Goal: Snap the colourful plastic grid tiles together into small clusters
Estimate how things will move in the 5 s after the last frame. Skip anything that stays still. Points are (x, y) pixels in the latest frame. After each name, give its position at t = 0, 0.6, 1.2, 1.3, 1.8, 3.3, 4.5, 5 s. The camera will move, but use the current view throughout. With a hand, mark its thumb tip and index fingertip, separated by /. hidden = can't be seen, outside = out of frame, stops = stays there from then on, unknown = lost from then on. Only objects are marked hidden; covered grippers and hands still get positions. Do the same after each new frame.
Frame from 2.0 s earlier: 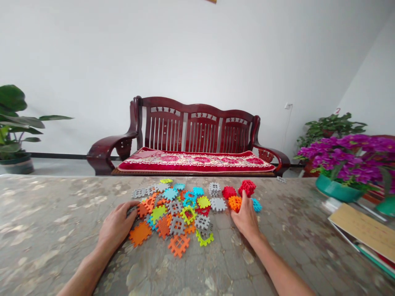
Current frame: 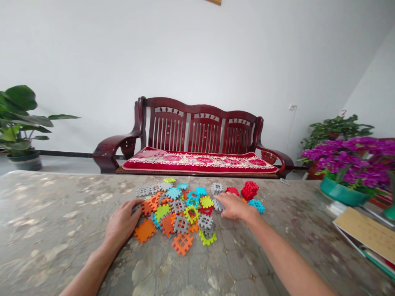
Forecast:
right hand: (225, 214)/(213, 200) (224, 214)/(213, 201) (222, 214)/(210, 200) (217, 219)/(206, 206) (213, 224)/(207, 217) (214, 226)/(213, 211) (217, 222)/(214, 209) (218, 210)/(221, 199)

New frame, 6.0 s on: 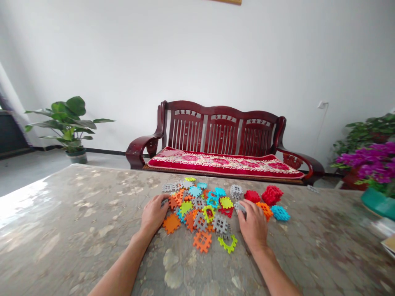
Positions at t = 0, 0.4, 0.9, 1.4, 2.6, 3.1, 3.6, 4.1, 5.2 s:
left hand: (166, 203)/(170, 198) (166, 199)/(169, 195) (162, 196)/(164, 191) (162, 199)/(163, 189) (164, 196)/(165, 192) (167, 197)/(169, 191) (167, 197)/(169, 192) (165, 195)/(167, 190) (168, 195)/(172, 193)
right hand: (241, 210)/(239, 203) (227, 220)/(221, 217) (224, 221)/(219, 222) (240, 219)/(237, 220) (241, 218)/(233, 215) (239, 220)/(230, 219) (239, 220)/(231, 218) (239, 220)/(231, 218) (264, 196)/(251, 193)

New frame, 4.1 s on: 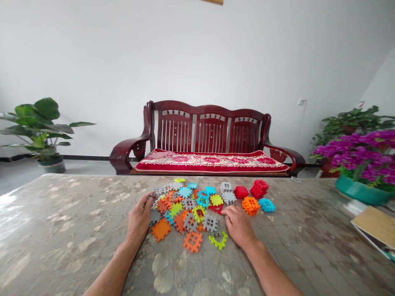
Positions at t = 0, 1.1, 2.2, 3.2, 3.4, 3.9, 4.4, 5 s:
right hand: (229, 216)/(221, 215) (252, 191)/(240, 189) (247, 195)/(241, 197) (265, 180)/(262, 185) (261, 181)/(258, 186) (256, 181)/(253, 186) (254, 180)/(251, 187) (256, 203)/(260, 192)

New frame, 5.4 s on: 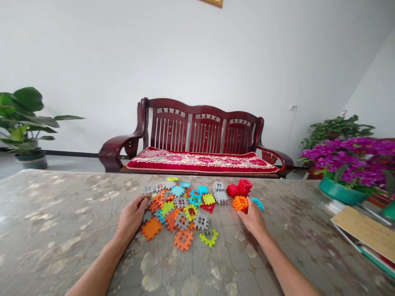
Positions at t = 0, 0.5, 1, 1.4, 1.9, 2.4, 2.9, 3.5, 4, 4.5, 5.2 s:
grey window tile: (202, 221) (202, 221) (202, 221) (202, 221) (201, 220) (208, 209) hidden hidden hidden hidden (213, 206)
orange grid tile: hidden hidden hidden hidden hidden hidden hidden hidden (196, 216) (201, 206) (240, 195)
lime arch-hole tile: (191, 213) (191, 213) (191, 213) (191, 213) (191, 213) (191, 213) (192, 211) (200, 202) stops
left hand: (147, 199)/(150, 197) (150, 199)/(153, 195) (151, 202)/(153, 194) (147, 201)/(149, 191) (155, 204)/(156, 195) (157, 205)/(158, 197) (146, 201)/(146, 196) (146, 211)/(147, 203) (146, 208)/(148, 202) stops
right hand: (241, 210)/(245, 197) (242, 207)/(246, 195) (223, 216)/(217, 206) (222, 214)/(215, 209) (204, 224)/(203, 210) (206, 214)/(206, 200) (196, 225)/(194, 216) (204, 211)/(201, 207) (197, 221)/(194, 209) (205, 211)/(203, 197) (243, 198)/(242, 186)

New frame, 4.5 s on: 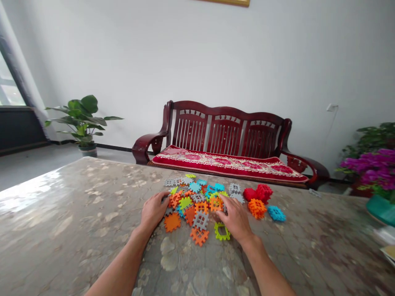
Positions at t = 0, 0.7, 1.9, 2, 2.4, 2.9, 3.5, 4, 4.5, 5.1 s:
orange grid tile: (216, 204) (258, 200) (257, 203) stops
right hand: (220, 210)/(218, 195) (261, 204)/(261, 191) (256, 204)/(259, 194) (255, 204)/(259, 195) (255, 207)/(258, 195) (239, 202)/(236, 197) (223, 214)/(221, 209) (228, 214)/(223, 204) (226, 213)/(224, 202) (226, 210)/(222, 201)

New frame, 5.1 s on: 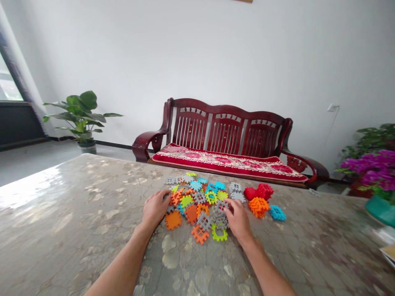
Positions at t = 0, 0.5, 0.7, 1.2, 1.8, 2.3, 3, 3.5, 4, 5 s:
grey window tile: (222, 206) (222, 208) (223, 210) (223, 210) (236, 188) stops
lime solid tile: (222, 195) (222, 195) (222, 195) (222, 195) (222, 195) (222, 195) (222, 198) (221, 201) (221, 205) (216, 213)
right hand: (227, 208)/(223, 200) (228, 209)/(225, 200) (226, 215)/(222, 201) (227, 216)/(223, 201) (239, 192)/(241, 179) (241, 188)/(241, 175) (225, 204)/(220, 193) (226, 207)/(219, 197) (223, 209)/(221, 198) (227, 208)/(218, 199)

